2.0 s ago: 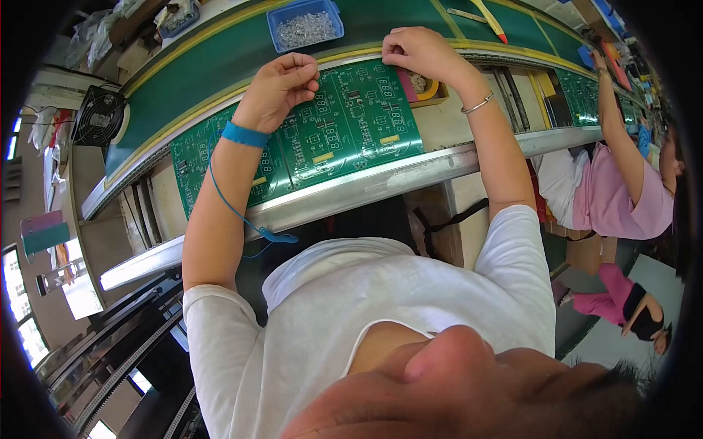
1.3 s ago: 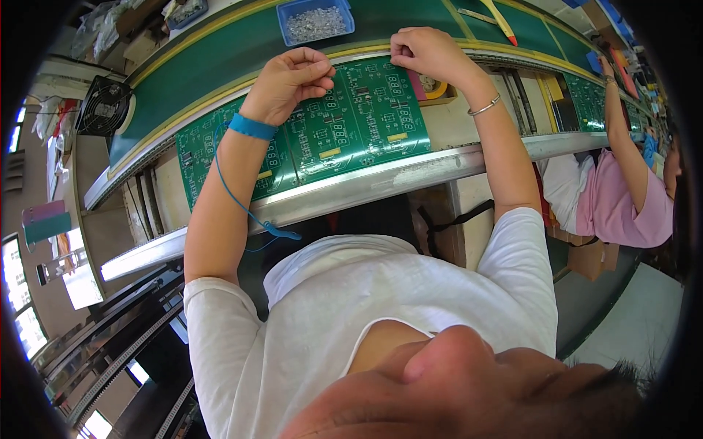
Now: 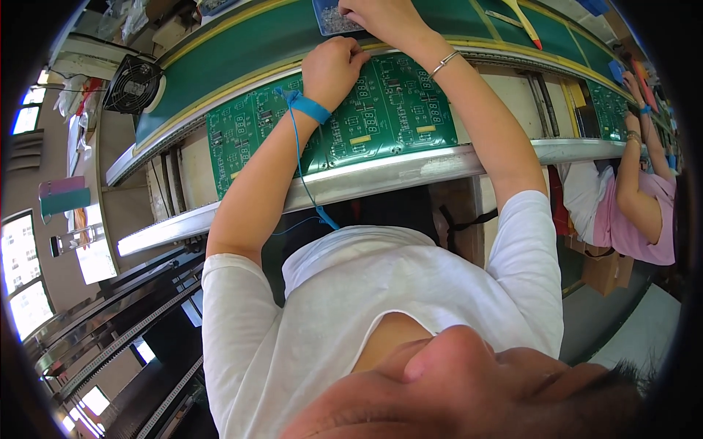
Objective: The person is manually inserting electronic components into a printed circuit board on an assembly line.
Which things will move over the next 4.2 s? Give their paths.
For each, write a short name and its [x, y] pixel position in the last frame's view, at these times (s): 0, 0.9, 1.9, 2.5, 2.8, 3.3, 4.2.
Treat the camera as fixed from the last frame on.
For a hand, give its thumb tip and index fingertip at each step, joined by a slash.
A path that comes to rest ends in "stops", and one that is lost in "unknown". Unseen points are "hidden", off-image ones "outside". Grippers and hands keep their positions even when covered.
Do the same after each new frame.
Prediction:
right hand: [352, 15]/[355, 14] [349, 6]/[359, 5] [413, 15]/[412, 13] [411, 34]/[406, 31] [411, 43]/[408, 41] [409, 61]/[408, 57] [399, 51]/[395, 43]

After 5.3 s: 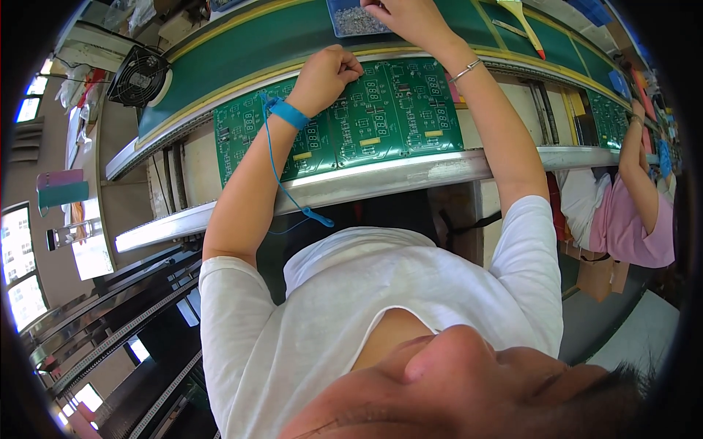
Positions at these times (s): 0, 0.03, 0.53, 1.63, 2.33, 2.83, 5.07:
small clear LED component: [364, 8] [366, 6] [416, 36] [414, 65] [413, 70] [413, 56] hidden
left hand: [355, 75]/[357, 69] [355, 76]/[356, 70] [356, 79]/[358, 75] [348, 59]/[352, 57] [355, 63]/[366, 62] [355, 58]/[358, 56] [335, 71]/[330, 58]
right hand: [368, 9]/[375, 4] [370, 9]/[376, 3] [420, 36]/[420, 33] [418, 69]/[423, 67] [417, 72]/[423, 70] [418, 59]/[420, 55] [418, 54]/[419, 51]

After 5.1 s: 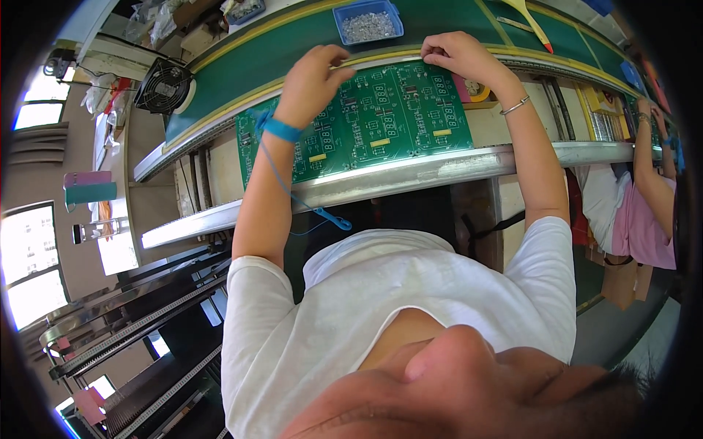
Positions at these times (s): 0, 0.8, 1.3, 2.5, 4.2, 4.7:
left hand: [348, 75]/[343, 63] [305, 157]/[295, 122] [143, 374]/[130, 385] [158, 365]/[123, 391] [258, 42]/[269, 39] [270, 80]/[285, 75]
right hand: [427, 56]/[428, 53] [320, 46]/[328, 43] [299, 46]/[309, 40] [315, 39]/[319, 38] [296, 38]/[294, 38] [283, 39]/[288, 36]

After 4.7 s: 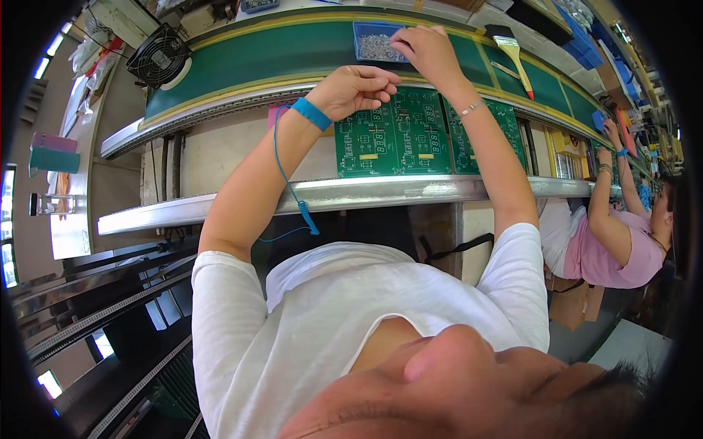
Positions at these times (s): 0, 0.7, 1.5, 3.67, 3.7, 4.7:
left hand: [384, 78]/[396, 80] [382, 79]/[387, 81] [379, 82]/[377, 82] [364, 63]/[373, 48] [361, 61]/[370, 46] [369, 62]/[379, 68]
right hand: [397, 46]/[399, 45] [436, 84]/[435, 81] [436, 91]/[435, 88] [434, 88]/[433, 82] [434, 84]/[432, 78] [401, 38]/[395, 34]

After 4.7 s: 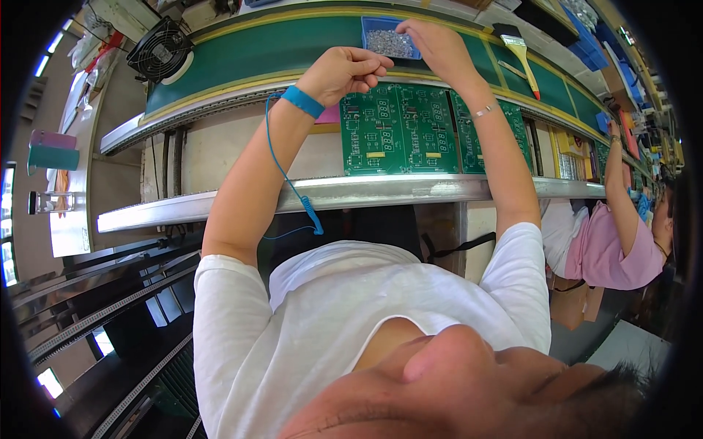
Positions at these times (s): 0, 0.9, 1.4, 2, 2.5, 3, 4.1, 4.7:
small clear LED component: hidden hidden hidden hidden hidden hidden [349, 79] [375, 77]
left hand: [380, 59]/[390, 65] [373, 89]/[368, 87] [371, 90]/[366, 88] [372, 93]/[368, 89] [377, 46]/[378, 43] [394, 37]/[394, 33] [361, 65]/[362, 65] [374, 75]/[374, 73]
right hand: [413, 36]/[407, 31] [432, 74]/[434, 74] [430, 79]/[429, 77] [431, 78]/[428, 77] [431, 81]/[426, 76] [428, 91]/[426, 86] [421, 93]/[422, 90] [424, 97]/[424, 93]

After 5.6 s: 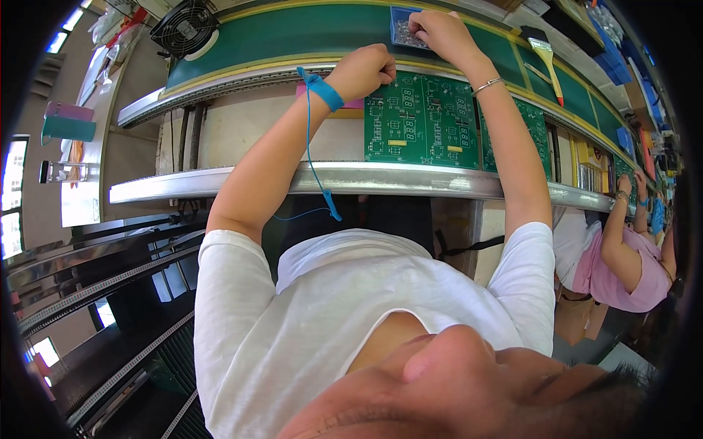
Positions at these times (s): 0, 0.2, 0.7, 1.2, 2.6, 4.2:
left hand: [387, 80]/[388, 76] [390, 80]/[391, 77] [387, 79]/[387, 77] [385, 80]/[386, 76] [415, 34]/[414, 29] [414, 71]/[412, 69]
right hand: [418, 32]/[416, 29] [426, 31]/[428, 26] [438, 40]/[437, 34] [462, 67]/[463, 63] [455, 89]/[452, 84] [451, 90]/[448, 86]

